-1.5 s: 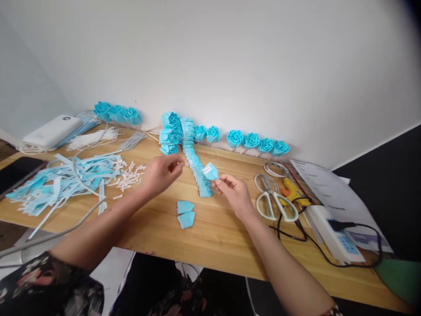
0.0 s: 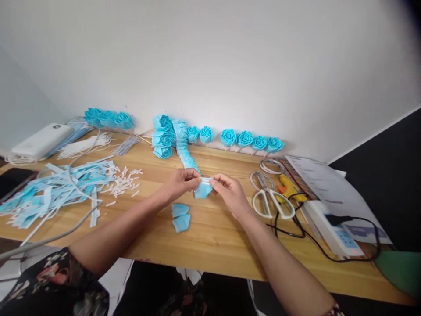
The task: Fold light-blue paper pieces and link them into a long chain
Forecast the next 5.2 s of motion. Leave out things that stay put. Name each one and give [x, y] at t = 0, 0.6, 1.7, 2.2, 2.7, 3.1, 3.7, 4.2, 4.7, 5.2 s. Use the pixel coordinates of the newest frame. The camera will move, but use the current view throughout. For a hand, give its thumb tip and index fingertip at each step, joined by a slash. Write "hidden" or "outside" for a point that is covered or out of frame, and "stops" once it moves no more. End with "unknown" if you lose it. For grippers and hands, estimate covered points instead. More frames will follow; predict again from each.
left hand: [204, 180]/[200, 184] [202, 181]/[199, 184] [203, 182]/[204, 180] [202, 182]/[204, 181] [125, 171]/[121, 179] [104, 212]/[111, 213] [140, 180]/[143, 171] [120, 177]/[121, 171] [143, 172]/[146, 171] [206, 177]/[201, 180]

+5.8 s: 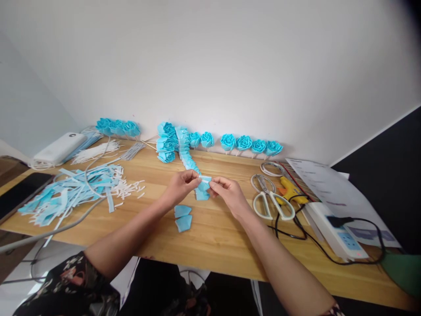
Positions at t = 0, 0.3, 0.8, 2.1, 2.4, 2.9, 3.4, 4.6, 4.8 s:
light-blue folded paper petal: [205, 183] [204, 183] [206, 180] [209, 179] [205, 181] [199, 185] [208, 196] [203, 200] [203, 201]
left hand: [203, 179]/[199, 183] [202, 176]/[199, 183] [203, 182]/[203, 184] [178, 171]/[179, 175] [114, 179]/[109, 188] [196, 185]/[198, 188] [197, 185]/[198, 189] unknown
right hand: [210, 182]/[209, 187] [210, 183]/[211, 189] [210, 183]/[208, 186] [214, 180]/[214, 184] [210, 182]/[209, 184] [204, 190]/[202, 184] [211, 193]/[209, 193] [206, 195]/[204, 197] [206, 195]/[204, 198]

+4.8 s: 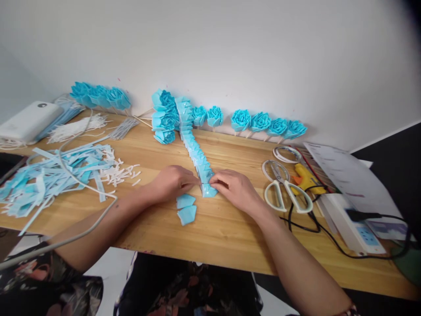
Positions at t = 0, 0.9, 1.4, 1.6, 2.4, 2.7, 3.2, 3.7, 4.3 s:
light-blue folded paper petal: [185, 201] [185, 201] [185, 201] [185, 201] [185, 201] [183, 201] [195, 181] [199, 176] [200, 179]
right hand: [213, 184]/[210, 187] [222, 182]/[209, 183] [219, 185]/[207, 187] [223, 183]/[209, 185] [199, 205]/[194, 206] [194, 201]/[194, 205] [207, 183]/[200, 183] [203, 183]/[207, 187] [204, 181]/[208, 187]

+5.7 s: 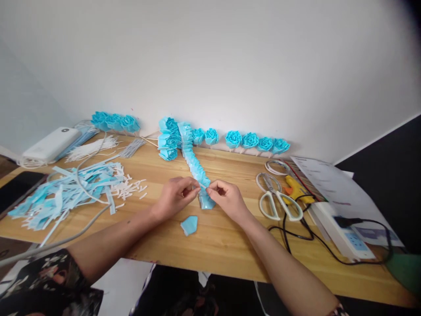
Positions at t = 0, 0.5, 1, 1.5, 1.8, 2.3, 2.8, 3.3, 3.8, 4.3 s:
left hand: [198, 188]/[197, 189] [200, 192]/[201, 190] [200, 193]/[200, 194] [200, 193]/[200, 194] [202, 194]/[201, 193] [199, 191]/[198, 197] [201, 187]/[198, 189] [203, 191]/[199, 195] [204, 195]/[200, 200] [199, 183]/[198, 192]

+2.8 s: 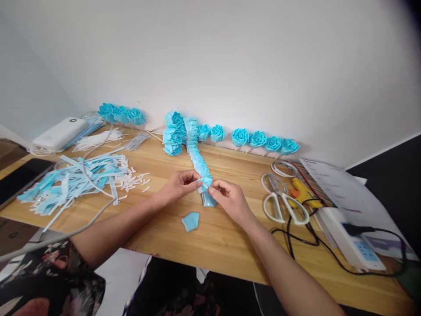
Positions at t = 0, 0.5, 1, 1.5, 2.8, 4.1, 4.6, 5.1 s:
light-blue folded paper petal: [206, 183] [208, 187] [207, 191] [204, 184] [208, 183] [213, 181] [210, 182] [215, 183]
left hand: [206, 183]/[201, 186] [207, 188]/[202, 191] [208, 191]/[203, 196] [204, 180]/[202, 188] [205, 187]/[202, 186] unknown

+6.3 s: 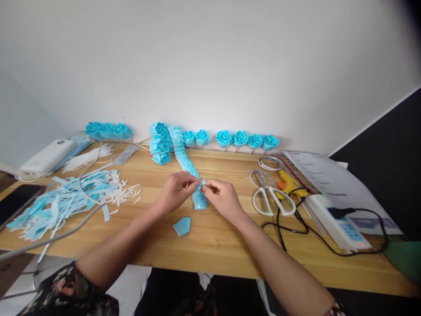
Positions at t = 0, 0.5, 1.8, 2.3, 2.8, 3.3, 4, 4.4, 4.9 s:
left hand: [199, 182]/[199, 188] [200, 183]/[199, 184] [194, 175]/[196, 173] [201, 183]/[197, 188] [200, 181]/[195, 187] [199, 180]/[194, 186] [199, 182]/[200, 184] stops
right hand: [203, 188]/[203, 195] [204, 188]/[203, 195] [205, 188]/[204, 196] [202, 187]/[202, 190] [204, 185]/[203, 191] [203, 186]/[202, 190] [204, 184]/[202, 184] stops

